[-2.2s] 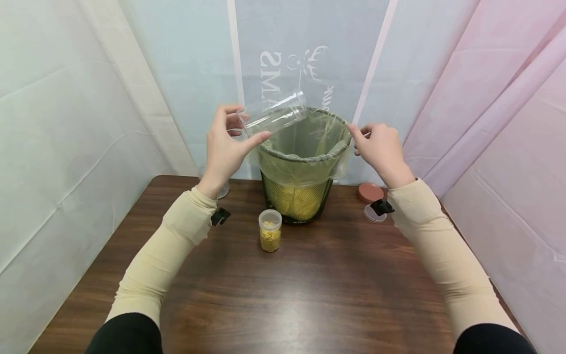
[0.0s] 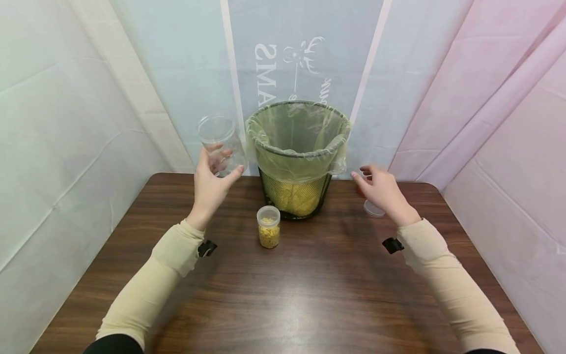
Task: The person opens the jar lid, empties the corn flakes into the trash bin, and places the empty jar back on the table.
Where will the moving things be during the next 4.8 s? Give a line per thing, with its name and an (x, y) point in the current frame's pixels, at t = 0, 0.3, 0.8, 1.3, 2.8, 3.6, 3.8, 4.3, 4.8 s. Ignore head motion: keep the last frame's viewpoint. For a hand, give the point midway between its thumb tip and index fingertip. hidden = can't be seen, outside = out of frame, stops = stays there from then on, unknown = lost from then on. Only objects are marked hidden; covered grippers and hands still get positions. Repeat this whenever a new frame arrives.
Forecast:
tall empty clear plastic jar: (222, 146) (217, 153) (214, 163) (215, 172) (206, 190) (203, 193) stops
left hand: (234, 156) (230, 160) (224, 169) (223, 180) (210, 194) (206, 198) stops
right hand: (363, 171) (362, 174) (355, 185) (355, 195) (363, 214) (371, 216) stops

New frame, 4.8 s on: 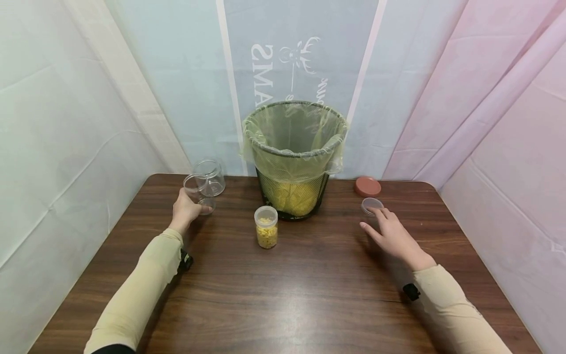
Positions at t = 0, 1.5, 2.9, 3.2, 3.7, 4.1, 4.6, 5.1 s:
small clear jar of corn flakes: (266, 229) (266, 229) (266, 229) (266, 229) (266, 229) (266, 230) (269, 229) (279, 230)
small clear plastic screw lid: (265, 215) (265, 215) (265, 215) (265, 215) (265, 215) (265, 216) (269, 215) (281, 215)
left hand: (202, 201) (195, 211) (224, 207) (226, 208) unknown
right hand: (372, 217) (333, 227) (285, 225) (276, 224) (269, 219) (267, 219) (271, 218) (283, 219)

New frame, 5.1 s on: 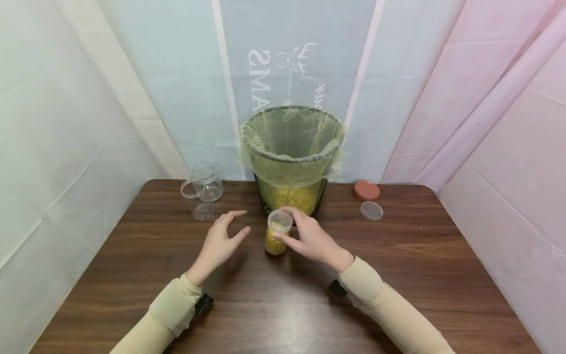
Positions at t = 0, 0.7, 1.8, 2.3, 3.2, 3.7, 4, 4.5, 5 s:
small clear jar of corn flakes: (278, 235) (290, 235) (298, 225) (296, 229) stops
small clear plastic screw lid: (279, 220) (296, 217) (314, 209) (315, 209) (313, 211) (309, 212) stops
left hand: (250, 222) (267, 228) (295, 235) (302, 240) (297, 239) (291, 235) (291, 237) (291, 240) (294, 245)
right hand: (282, 223) (296, 222) (314, 212) (316, 211) (314, 205) (307, 202) (308, 205) (311, 208) (316, 211)

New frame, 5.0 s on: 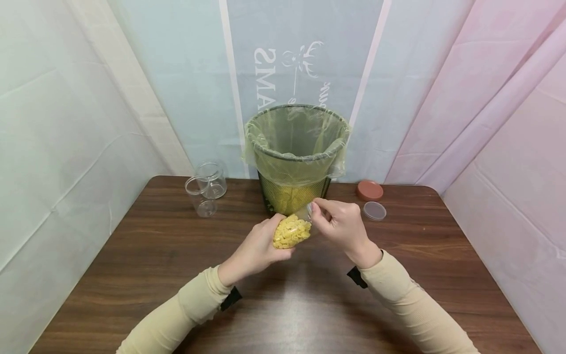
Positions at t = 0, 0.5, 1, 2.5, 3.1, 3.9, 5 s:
right hand: (319, 210) (318, 208) (319, 199) (315, 214) (316, 201) (313, 211) (312, 205)

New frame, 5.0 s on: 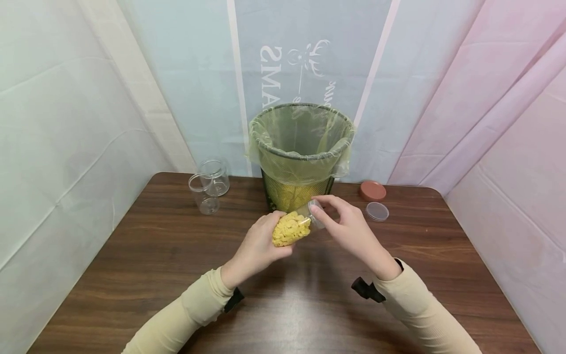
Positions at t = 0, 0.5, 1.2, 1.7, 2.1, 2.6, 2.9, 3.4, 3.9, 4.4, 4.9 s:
small clear jar of corn flakes: (295, 225) (294, 229) (296, 238) (296, 240) (295, 233) (289, 229) (284, 226) (280, 223) (274, 221) (266, 215) (261, 213)
small clear plastic screw lid: (317, 212) (317, 215) (317, 224) (324, 218) (332, 215) (341, 217) (347, 220) (358, 221) (364, 222) (372, 224) (378, 225)
left hand: (294, 235) (298, 240) (301, 254) (304, 255) (303, 250) (298, 243) (293, 240) (289, 236) (283, 233) (277, 226) (272, 223)
right hand: (316, 204) (315, 211) (314, 221) (322, 216) (329, 215) (340, 217) (347, 220) (358, 222) (363, 222) (372, 223) (378, 224)

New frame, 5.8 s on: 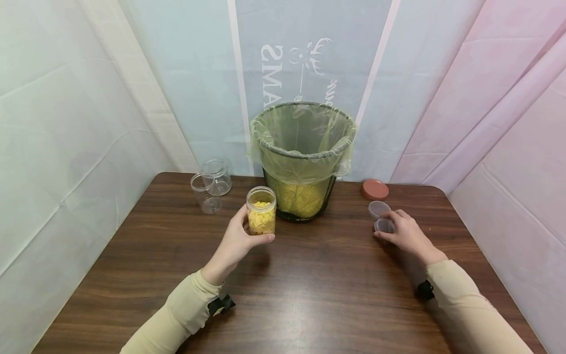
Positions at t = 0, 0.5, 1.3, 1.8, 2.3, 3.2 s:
small clear jar of corn flakes: (262, 211) (261, 212) (261, 212) (261, 211) (259, 208) (257, 195)
left hand: (272, 222) (272, 222) (272, 222) (272, 222) (271, 220) (269, 206)
right hand: (385, 227) (386, 226) (385, 228) (384, 228) (385, 224) (376, 210)

